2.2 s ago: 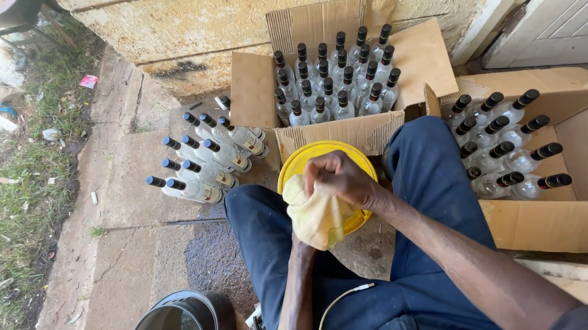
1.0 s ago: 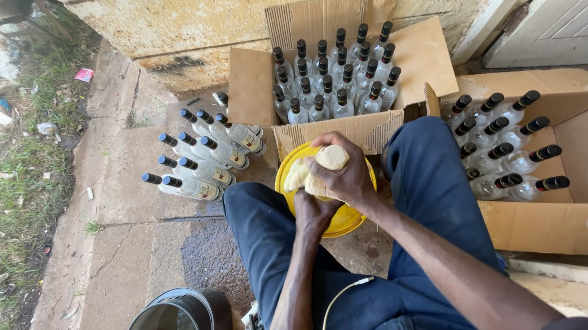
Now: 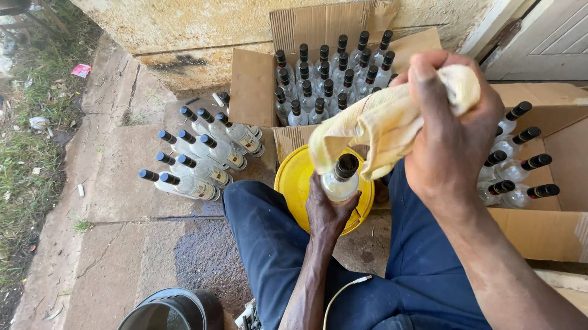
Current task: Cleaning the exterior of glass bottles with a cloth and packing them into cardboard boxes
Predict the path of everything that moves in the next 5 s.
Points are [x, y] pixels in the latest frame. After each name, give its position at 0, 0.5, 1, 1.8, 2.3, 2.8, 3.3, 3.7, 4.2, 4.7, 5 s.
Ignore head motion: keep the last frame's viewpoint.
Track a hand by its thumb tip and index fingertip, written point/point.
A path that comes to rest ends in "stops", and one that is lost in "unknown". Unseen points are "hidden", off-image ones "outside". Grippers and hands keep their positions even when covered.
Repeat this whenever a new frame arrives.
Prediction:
pale yellow cloth: [386, 119] [343, 171] [349, 201] [325, 224] [296, 187] [331, 193] [306, 212] [326, 189] [308, 195] [329, 180] [324, 195]
clear glass bottle with black cap: [340, 183] [336, 187] [331, 190] [289, 217] [283, 209] [298, 215] [306, 217] [299, 211] [295, 215] [304, 208] [298, 209]
left hand: [359, 194]/[323, 166] [350, 202]/[334, 179] [352, 200]/[310, 172] [286, 200]/[284, 202] [278, 194]/[271, 193] [308, 219]/[275, 202] [317, 231]/[279, 205] [310, 218]/[283, 202] [305, 219]/[282, 203] [309, 224]/[286, 207] [294, 219]/[276, 203]
right hand: [405, 79]/[404, 78] [358, 117]/[347, 133] [332, 151]/[318, 155] [315, 191]/[310, 198] [292, 197]/[287, 186] [327, 172]/[321, 170] [299, 200]/[291, 199] [321, 166]/[317, 166] [305, 200]/[296, 196] [332, 162]/[328, 158] [316, 177]/[312, 172]

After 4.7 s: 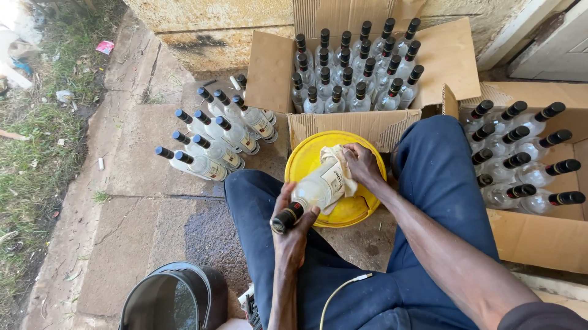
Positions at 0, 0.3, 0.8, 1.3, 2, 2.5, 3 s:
pale yellow cloth: [342, 169] [336, 183] [314, 186] [339, 181] [311, 181] [349, 174] [350, 180]
clear glass bottle with black cap: [314, 192] [308, 193] [304, 195] [307, 188] [302, 190] [320, 201] [324, 209]
left hand: [319, 207]/[296, 190] [304, 201]/[287, 185] [312, 209]/[280, 179] [291, 195]/[284, 184] [309, 202]/[271, 174] [312, 222]/[301, 200] [318, 236]/[307, 204]
right hand: [346, 151]/[343, 146] [328, 164]/[325, 159] [321, 166]/[315, 167] [344, 151]/[341, 155] [320, 160]/[317, 167] [355, 153]/[354, 159] [335, 159]/[333, 161]

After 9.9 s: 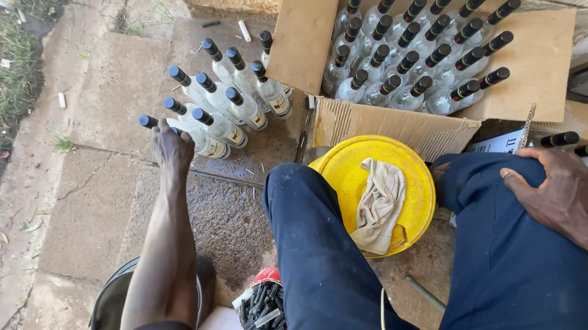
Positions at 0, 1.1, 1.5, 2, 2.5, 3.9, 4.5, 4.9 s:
pale yellow cloth: [379, 205] [379, 205] [379, 205] [379, 205] [371, 197] [452, 261] [481, 235] [470, 211]
clear glass bottle with black cap: [204, 144] [236, 213] [224, 176] [376, 190] [378, 212] [367, 201] [367, 193] [380, 189]
left hand: [179, 137]/[165, 122] [222, 203]/[224, 198] [218, 209]/[207, 194] [431, 215]/[415, 203] [446, 233]/[436, 224] [425, 226]/[381, 182] [417, 208]/[372, 181] [428, 230]/[390, 198]
right hand: [503, 174]/[519, 152] [489, 169]/[501, 157] [480, 169]/[487, 155] [472, 185]/[468, 161] [368, 219]/[380, 196] [438, 261]/[425, 252] [503, 267]/[463, 205] [489, 204]/[461, 200]

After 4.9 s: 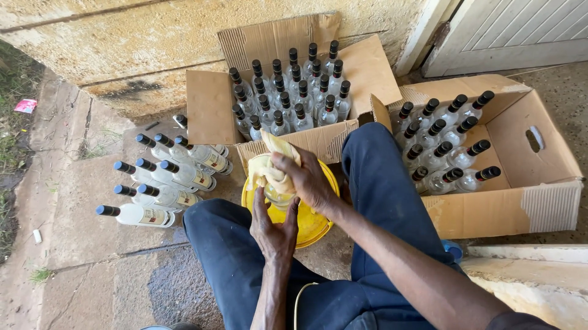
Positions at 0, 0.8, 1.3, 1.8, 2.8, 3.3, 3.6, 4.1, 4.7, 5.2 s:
pale yellow cloth: [273, 167] [287, 176] [280, 153] [297, 181] [265, 202] [303, 180] [248, 224] [293, 183] [280, 180] [257, 216]
clear glass bottle with black cap: [280, 191] [282, 196] [284, 188] [282, 186] [247, 247] [266, 222] [263, 218] [268, 214] [264, 214] [262, 220]
left hand: [297, 198]/[258, 186] [300, 204]/[258, 180] [310, 195]/[265, 164] [303, 200]/[270, 178] [236, 241]/[232, 232] [260, 222]/[246, 215] [236, 232]/[235, 223] [265, 238]/[243, 217] [258, 234]/[237, 221] [261, 237]/[232, 229]
right hand: [273, 157]/[271, 163] [283, 189]/[289, 163] [300, 149]/[287, 155] [284, 196]/[292, 170] [256, 204]/[260, 218] [298, 178]/[304, 188] [257, 244]/[251, 223] [298, 176]/[291, 170] [284, 172]/[285, 179] [257, 227]/[261, 221]

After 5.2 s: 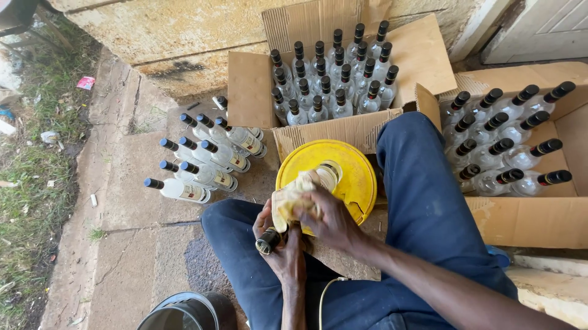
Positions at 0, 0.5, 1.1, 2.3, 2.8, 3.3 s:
pale yellow cloth: [294, 200] [323, 171] [330, 159] [325, 175] [326, 158] [344, 156]
clear glass bottle with black cap: [299, 204] [300, 202] [306, 198] [283, 228] [303, 216] [326, 201]
left hand: [296, 220]/[269, 210] [298, 210]/[268, 204] [296, 211]/[272, 206] [261, 253]/[247, 225] [301, 232]/[288, 209] [337, 204]/[322, 178]
right hand: [294, 211]/[297, 205] [321, 171]/[320, 181] [334, 155]/[336, 155] [319, 174]/[313, 175] [315, 156]/[327, 140] [322, 213]/[332, 190]

